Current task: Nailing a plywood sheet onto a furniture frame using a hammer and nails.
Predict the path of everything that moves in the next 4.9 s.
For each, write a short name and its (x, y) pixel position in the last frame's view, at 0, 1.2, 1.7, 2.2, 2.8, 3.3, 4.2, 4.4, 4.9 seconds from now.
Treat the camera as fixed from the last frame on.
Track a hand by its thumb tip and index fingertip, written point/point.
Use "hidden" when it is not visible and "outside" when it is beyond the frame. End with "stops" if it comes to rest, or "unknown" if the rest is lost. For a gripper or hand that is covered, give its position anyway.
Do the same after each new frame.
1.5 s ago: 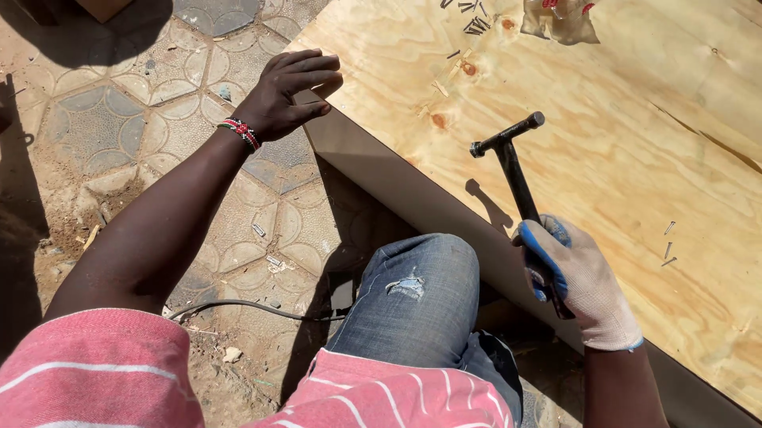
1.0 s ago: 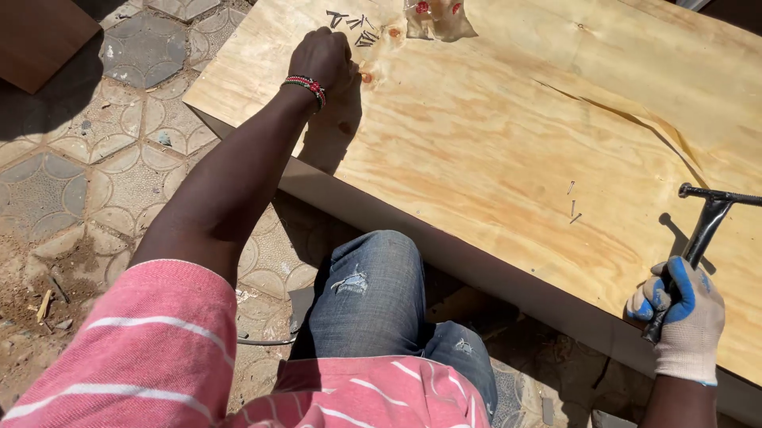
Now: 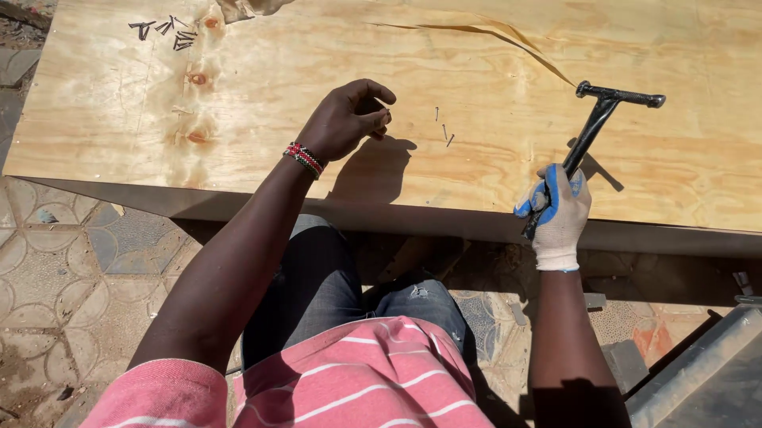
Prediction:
black metal T-head hammer: (581, 147) (521, 328) (559, 360) (558, 357) (577, 345) (589, 348) (588, 334) (584, 330) (636, 304)
small steel nail: (386, 117) hidden (606, 192) hidden hidden hidden hidden hidden hidden
left hand: (382, 118)/(386, 105) (594, 202)/(593, 204) (597, 195)/(594, 197) (571, 168)/(564, 175) (589, 156)/(595, 156) (550, 171)/(544, 168) (677, 188)/(676, 180) (654, 238)/(685, 178) (667, 227)/(699, 171)
right hand: (543, 169)/(541, 183) (499, 349)/(494, 354) (562, 371)/(553, 377) (559, 368)/(563, 387) (580, 364)/(567, 367) (588, 352)/(578, 364) (554, 342)/(555, 338) (554, 335)/(560, 327) outside

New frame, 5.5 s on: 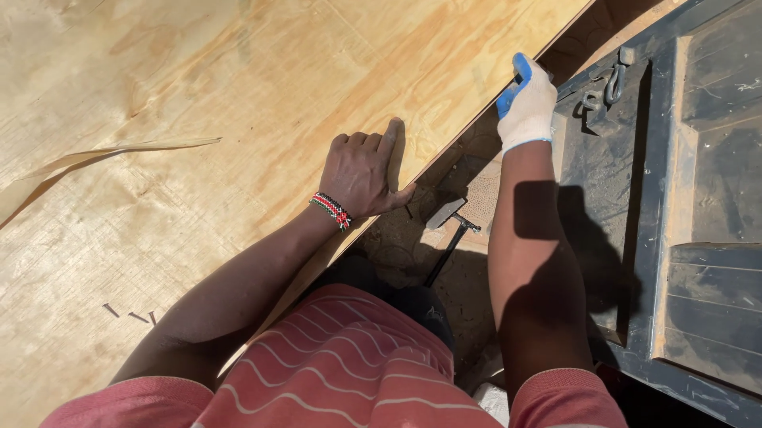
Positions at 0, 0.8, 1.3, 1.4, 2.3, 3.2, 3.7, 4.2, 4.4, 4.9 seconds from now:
small steel nail: hidden hidden hidden hidden hidden hidden hidden (407, 154) (413, 166) (405, 177)
left hand: (415, 189)/(393, 121) (416, 188)/(396, 122) (422, 188)/(400, 123) (419, 189)/(398, 123) (423, 187)/(399, 127) (394, 158)/(390, 101) (401, 164)/(396, 100) (408, 165)/(402, 157) (415, 170)/(404, 162) (408, 178)/(405, 170)
right hand: (519, 63)/(530, 84) (505, 68)/(519, 92) (507, 75)/(513, 82) (507, 73)/(527, 106) (433, 147)/(440, 172) (393, 143)/(404, 140) (400, 146)/(409, 148) (413, 149)/(422, 161) (419, 157)/(422, 167) (517, 168)/(489, 154)

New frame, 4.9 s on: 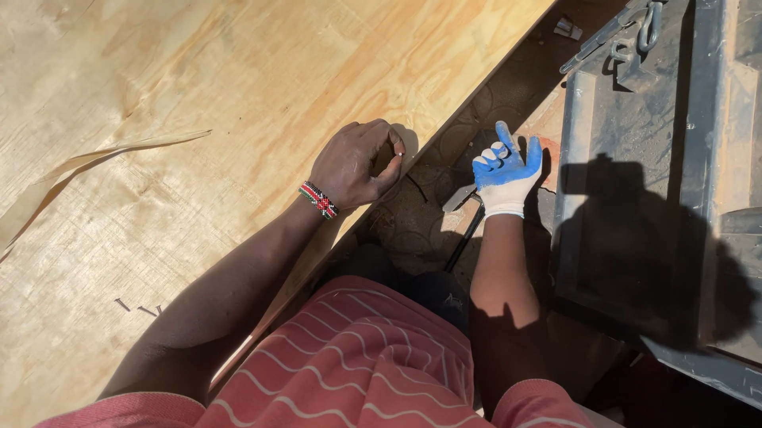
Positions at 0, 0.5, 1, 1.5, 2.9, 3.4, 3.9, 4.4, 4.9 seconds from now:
black metal T-head hammer: (467, 237) (475, 226) (470, 228) (482, 224) (478, 189) (478, 184) (439, 216) (477, 176) (563, 172)
small steel nail: (401, 155) (408, 153) (409, 151) (407, 153) (420, 157) stops
left hand: (403, 155)/(399, 147) (412, 147)/(406, 144) (411, 149)/(404, 146) (412, 154)/(400, 147) (409, 155)/(409, 156) (429, 173)/(397, 90) (422, 167)/(399, 93) stops
right hand: (535, 136)/(503, 124) (448, 235)/(461, 246) (468, 269)/(479, 251) (452, 242)/(462, 246) (483, 243)/(458, 252) (466, 249)/(470, 283) (421, 222)/(421, 246) (442, 238)/(425, 264) (506, 265)/(485, 263)

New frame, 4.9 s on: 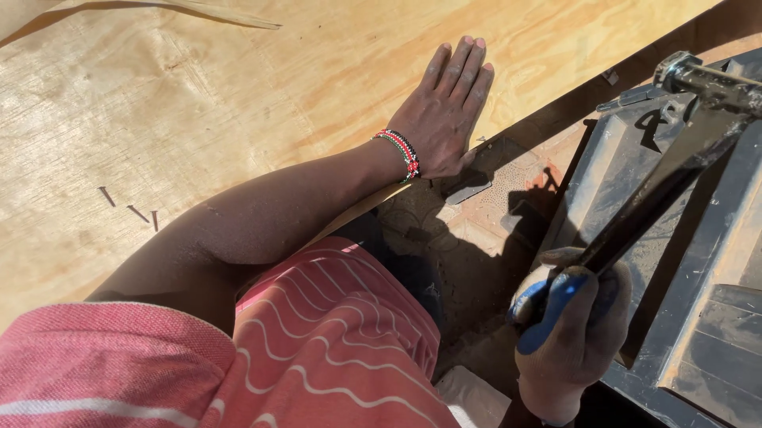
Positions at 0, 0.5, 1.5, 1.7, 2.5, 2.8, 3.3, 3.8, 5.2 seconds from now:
black metal T-head hammer: (649, 202) (575, 228) (496, 188) (504, 191) (505, 211) (507, 254) (516, 243) (566, 188) (761, 87)
small steel nail: (107, 196) (107, 196) (107, 196) (107, 196) hidden hidden (552, 33) outside (706, 6)
left hand: (480, 150)/(491, 68) (483, 149)/(493, 65) (483, 149)/(491, 64) (472, 167)/(465, 83) (142, 179)/(125, 179) (116, 160)/(99, 174) (542, 34)/(555, 31) outside/(687, 3) (685, 46)/(693, 11)
right hand: (567, 273)/(538, 265) (537, 281)/(552, 285) (497, 259)/(489, 228) (477, 247)/(484, 214) (473, 249)/(450, 266) (498, 292)/(471, 307) (501, 271)/(480, 283) (550, 210)/(556, 231) (727, 111)/(705, 126)

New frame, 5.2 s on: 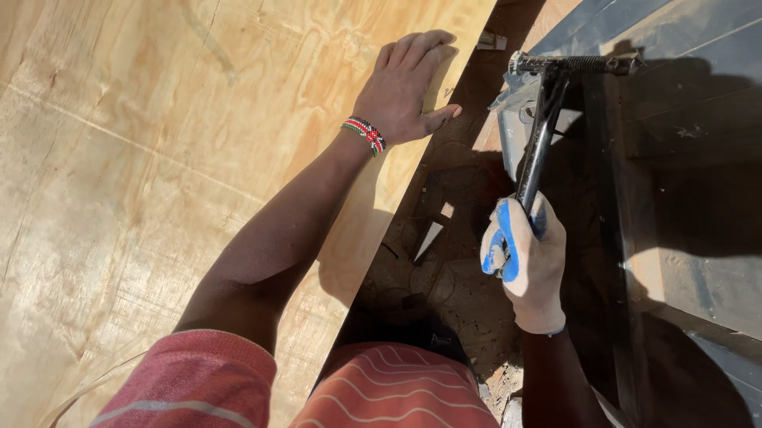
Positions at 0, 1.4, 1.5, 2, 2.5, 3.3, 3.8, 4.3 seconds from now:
black metal T-head hammer: (538, 143) (492, 131) (491, 127) (470, 151) (500, 130) (487, 130) (594, 109) (482, 137)
left hand: (465, 114)/(455, 73) (447, 111)/(424, 24) (449, 108)/(425, 23) (450, 104)/(424, 22) (451, 105)/(424, 25) (450, 105)/(419, 23) (451, 113)/(421, 24) (457, 119)/(423, 27)
right hand: (511, 197)/(499, 223) (486, 178)/(483, 189) (481, 176)/(474, 174) (462, 162)/(441, 180) (490, 175)/(471, 193) (488, 176)/(507, 196) (531, 168)/(523, 169) (492, 174)/(482, 176)

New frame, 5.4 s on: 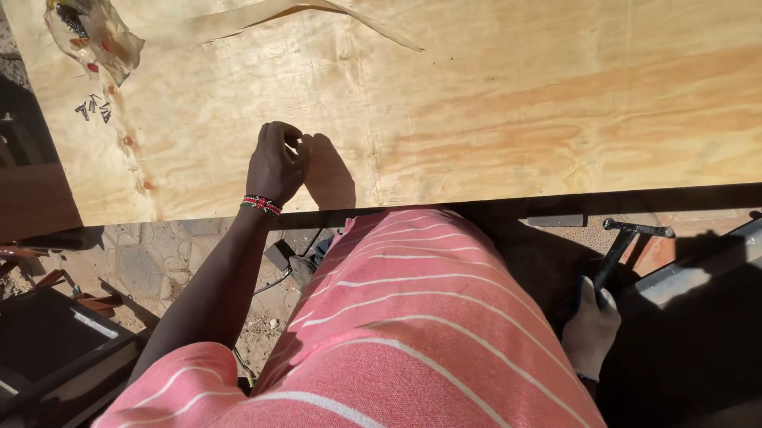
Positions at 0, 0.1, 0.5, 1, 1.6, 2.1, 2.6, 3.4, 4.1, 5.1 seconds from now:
black metal T-head hammer: (611, 262) (612, 260) (624, 275) (601, 295) (580, 335) (635, 318) (716, 286) (734, 276) (727, 267) outside
small steel nail: hidden hidden hidden hidden hidden (703, 166) (681, 175) stops
left hand: (307, 149)/(304, 142) (304, 149)/(292, 143) (293, 142)/(289, 146) (453, 40)/(449, 34) outside (705, 160)/(708, 162) (691, 184)/(686, 183) (687, 181)/(693, 184) (673, 174)/(687, 184) (670, 194)/(729, 101)
right hand: (587, 280)/(579, 297) (587, 279)/(582, 300) (596, 312)/(588, 292) (579, 307)/(565, 313) (551, 335)/(552, 342) (599, 325)/(597, 356) (659, 306)/(633, 309) (667, 294)/(626, 300) (663, 293)/(619, 297) (713, 292)/(725, 311)

